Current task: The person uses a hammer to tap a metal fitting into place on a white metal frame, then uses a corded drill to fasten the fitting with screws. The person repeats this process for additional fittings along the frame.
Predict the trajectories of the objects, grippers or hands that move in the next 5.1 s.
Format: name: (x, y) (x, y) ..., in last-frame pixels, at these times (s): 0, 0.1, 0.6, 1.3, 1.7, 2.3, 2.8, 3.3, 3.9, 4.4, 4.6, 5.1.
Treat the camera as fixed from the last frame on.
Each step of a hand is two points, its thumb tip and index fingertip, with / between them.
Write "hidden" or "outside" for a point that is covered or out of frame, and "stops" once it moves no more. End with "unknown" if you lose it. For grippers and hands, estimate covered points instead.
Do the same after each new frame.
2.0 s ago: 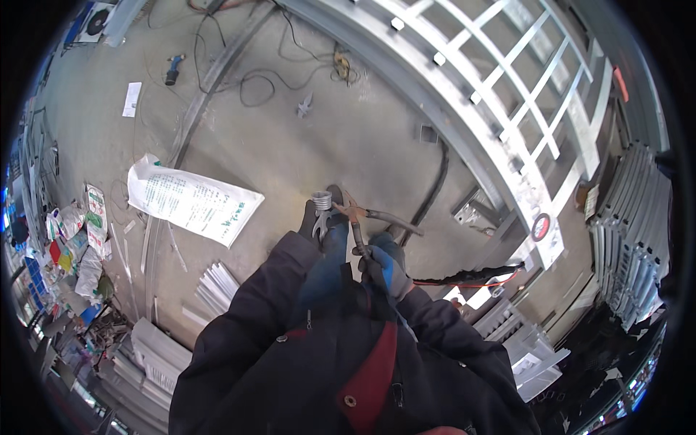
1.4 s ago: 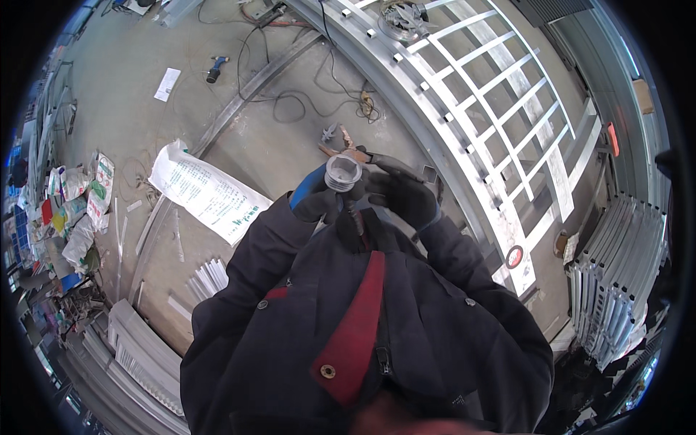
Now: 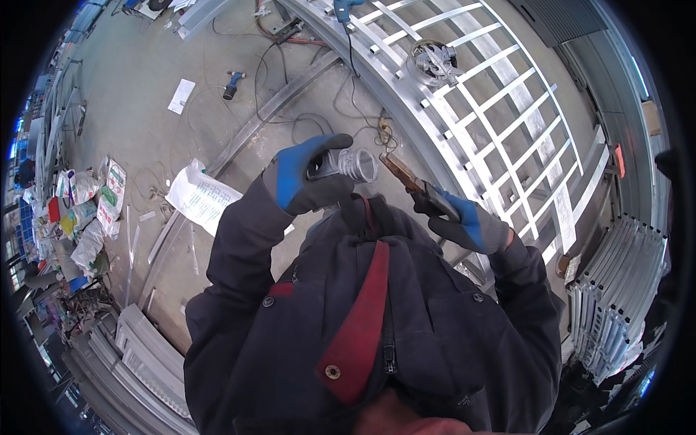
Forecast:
silver spear-shaped finial: (344, 165) (341, 169) (337, 185) (355, 197) (356, 207) (362, 217) (360, 196) (360, 208) (362, 199) (362, 203) (363, 200) (366, 196)
rusty pliers with dark handles: (414, 184) (412, 188) (411, 206) (424, 214) (422, 221) (424, 236) (431, 228) (431, 234) (433, 232) (433, 232) (436, 227) (438, 227)
left hand: (338, 187)/(345, 142) (334, 191)/(343, 146) (330, 210)/(344, 164) (348, 224)/(359, 180) (344, 233)/(360, 192) (349, 241)/(378, 209) (356, 225)/(362, 180) (352, 238)/(365, 192) (357, 233)/(360, 177) (362, 235)/(360, 179) (366, 232)/(359, 176) (369, 222)/(359, 168)
right hand: (433, 226)/(420, 198) (432, 229)/(419, 197) (435, 235)/(415, 194) (446, 243)/(429, 206) (448, 246)/(429, 207) (440, 262)/(425, 242) (449, 261)/(431, 237) (447, 262)/(435, 241) (447, 266)/(433, 235) (448, 263)/(434, 245) (446, 259)/(432, 238) (452, 257)/(435, 230)

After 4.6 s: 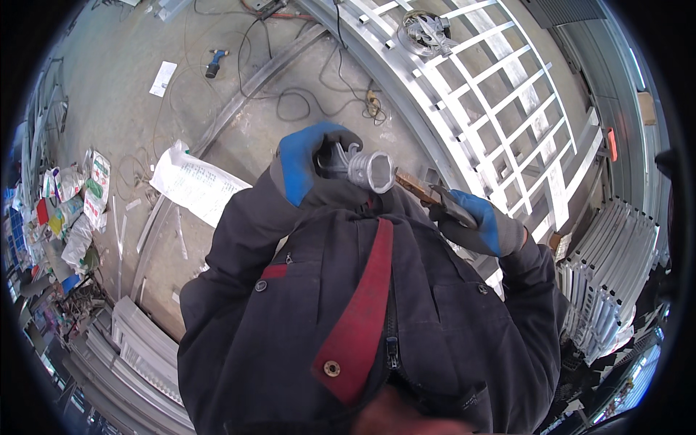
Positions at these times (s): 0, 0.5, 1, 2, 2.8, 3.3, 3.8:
silver spear-shaped finial: (357, 166) (360, 162) (359, 169) (362, 164) (367, 168) (364, 167) (373, 147)
left hand: (361, 201)/(351, 141) (364, 190)/(352, 132) (368, 192)/(355, 143) (365, 182)/(350, 140) (359, 174)/(348, 137) (363, 178)/(349, 139) (378, 166)/(361, 137)
right hand: (446, 231)/(431, 208) (452, 229)/(434, 199) (445, 235)/(430, 207) (452, 232)/(436, 193) (449, 240)/(434, 201) (447, 238)/(434, 204) (460, 227)/(451, 186)

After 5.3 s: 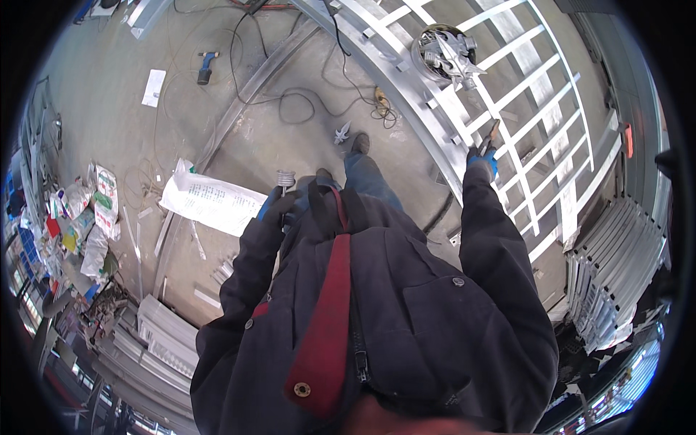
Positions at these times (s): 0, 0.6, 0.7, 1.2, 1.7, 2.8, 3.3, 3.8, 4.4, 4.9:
silver spear-shaped finial: (285, 185) (299, 176) (296, 176) (290, 174) (260, 127) outside outside outside outside (251, 5)
silver spear-shaped finial: (341, 135) (341, 135) (341, 135) (333, 143) (463, 69) hidden hidden hidden hidden hidden
left hand: (291, 200)/(291, 185) (300, 185)/(287, 168) (296, 183)/(283, 169) (287, 183)/(276, 167) (262, 136)/(262, 128) outside outside unknown
right hand: (472, 147)/(495, 149) (361, 150)/(363, 153) (356, 148)/(362, 150) (334, 145)/(342, 145) (447, 85)/(473, 69) outside unknown

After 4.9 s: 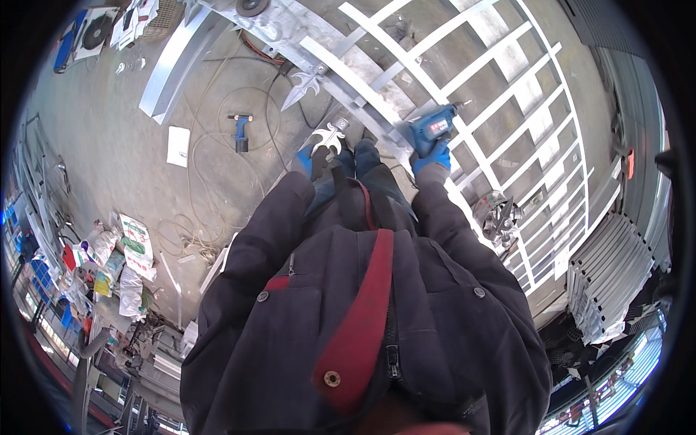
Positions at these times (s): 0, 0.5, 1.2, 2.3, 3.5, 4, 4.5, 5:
silver spear-shaped finial: (329, 137) (347, 121) (346, 123) (343, 132) (346, 132) (344, 134) (344, 135) (349, 131)
blue corded drill: (431, 125) (498, 168) (441, 136) (437, 132) (422, 128) (479, 143) (449, 141) (435, 129)
left hand: (325, 146)/(326, 149) (341, 131)/(341, 128) (341, 136)/(340, 135) (339, 142)/(340, 142) (342, 142)/(341, 137) (338, 151)/(337, 140) (335, 150)/(335, 141) (340, 149)/(342, 136)
right hand: (416, 151)/(449, 135) (471, 204)/(480, 176) (445, 168)/(445, 147) (441, 161)/(442, 141) (421, 155)/(432, 121) (456, 156)/(485, 147) (428, 160)/(461, 143) (428, 135)/(439, 117)

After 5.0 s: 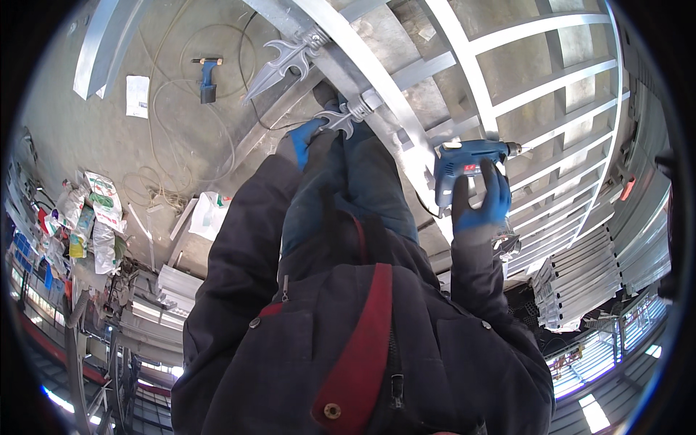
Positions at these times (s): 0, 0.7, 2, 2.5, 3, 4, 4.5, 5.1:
silver spear-shaped finial: (344, 117) (346, 122) (345, 122) (344, 123) (349, 116) (359, 108) stops
blue corded drill: (468, 161) (481, 155) stops
left hand: (329, 143)/(332, 122) (336, 145)/(337, 128) (335, 145)/(340, 135) (334, 145)/(339, 134) (341, 137)/(346, 127) (344, 120)/(344, 127) stops
right hand: (457, 173)/(482, 157) (402, 130)/(420, 118) (402, 132)/(419, 119) (402, 133)/(416, 118) (403, 135)/(415, 119) (401, 126)/(420, 116) stops

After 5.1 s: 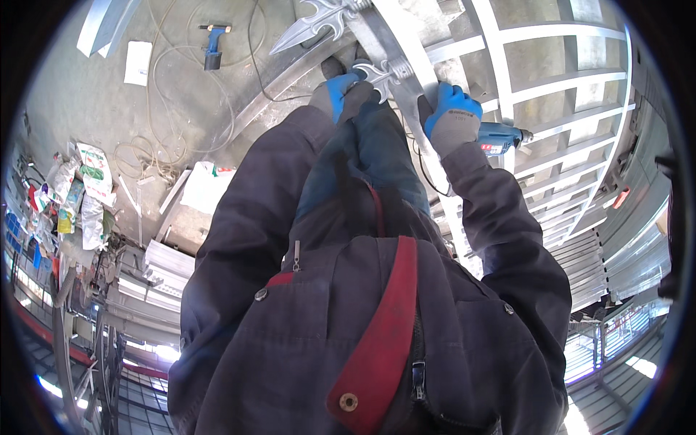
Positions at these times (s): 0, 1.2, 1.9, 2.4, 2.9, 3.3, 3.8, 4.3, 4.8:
silver spear-shaped finial: (380, 76) (376, 74) (375, 71) (382, 72) (386, 73) (386, 73) (390, 78) stops
blue corded drill: (496, 137) (482, 135) (497, 160) (460, 170) (456, 140) (457, 138) (446, 133) (442, 141) (443, 142)
left hand: (365, 88)/(365, 91) (369, 80)/(361, 93) (368, 78)/(364, 89) (366, 84)/(367, 75) (374, 86)/(366, 74) (375, 86)/(366, 76) (373, 90)/(368, 84) (375, 94)/(368, 86) (376, 95)/(370, 89)
right hand: (422, 98)/(441, 92) (447, 143)/(501, 153) (473, 183)/(518, 177) (457, 215)/(483, 168) (452, 184)/(482, 135) (451, 181)/(481, 130) (435, 177)/(477, 116) (434, 183)/(470, 122) (438, 181)/(473, 116)

